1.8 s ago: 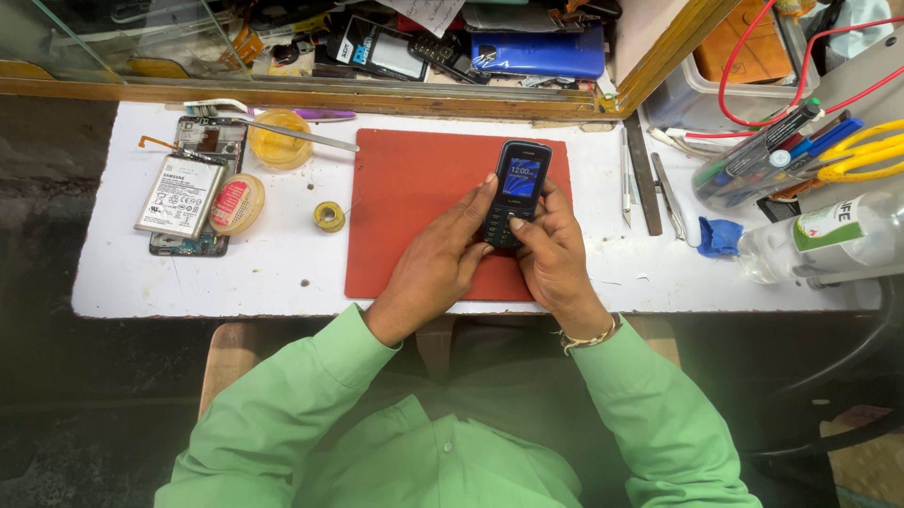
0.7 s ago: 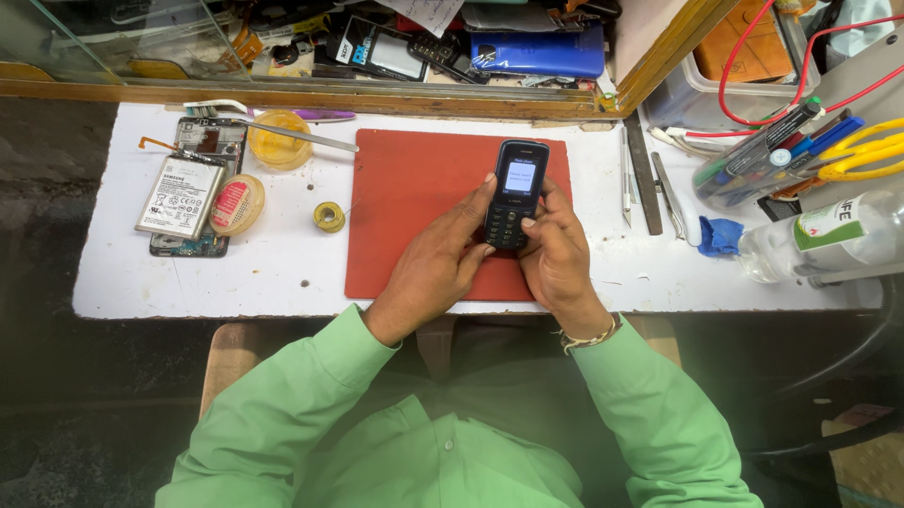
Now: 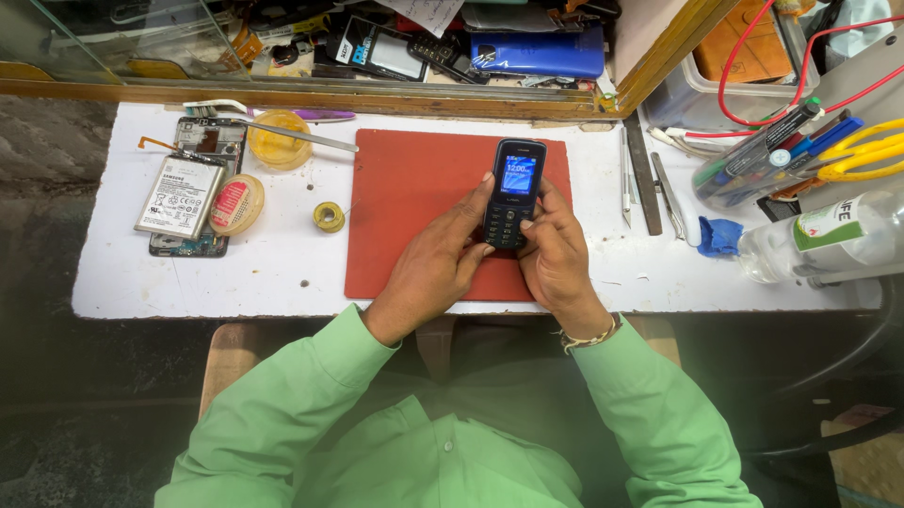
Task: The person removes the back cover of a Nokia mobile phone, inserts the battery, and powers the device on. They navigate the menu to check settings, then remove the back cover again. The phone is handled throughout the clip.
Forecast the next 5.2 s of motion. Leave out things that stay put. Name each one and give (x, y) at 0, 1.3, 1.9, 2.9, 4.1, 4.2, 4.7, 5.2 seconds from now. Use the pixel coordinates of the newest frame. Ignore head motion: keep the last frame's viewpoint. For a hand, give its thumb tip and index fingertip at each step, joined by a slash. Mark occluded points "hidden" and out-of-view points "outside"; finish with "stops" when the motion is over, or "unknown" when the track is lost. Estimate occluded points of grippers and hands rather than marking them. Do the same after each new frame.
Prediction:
black keypad mobile phone: (513, 193) (514, 177) (512, 166) stops
left hand: (492, 248)/(489, 171) (506, 162)/(511, 122) (513, 150)/(517, 104) (511, 151)/(516, 104) (500, 179)/(508, 98) stops
right hand: (526, 226)/(518, 172) (523, 208)/(526, 150) (523, 194)/(527, 137) (522, 192)/(528, 136) (513, 186)/(515, 146) stops

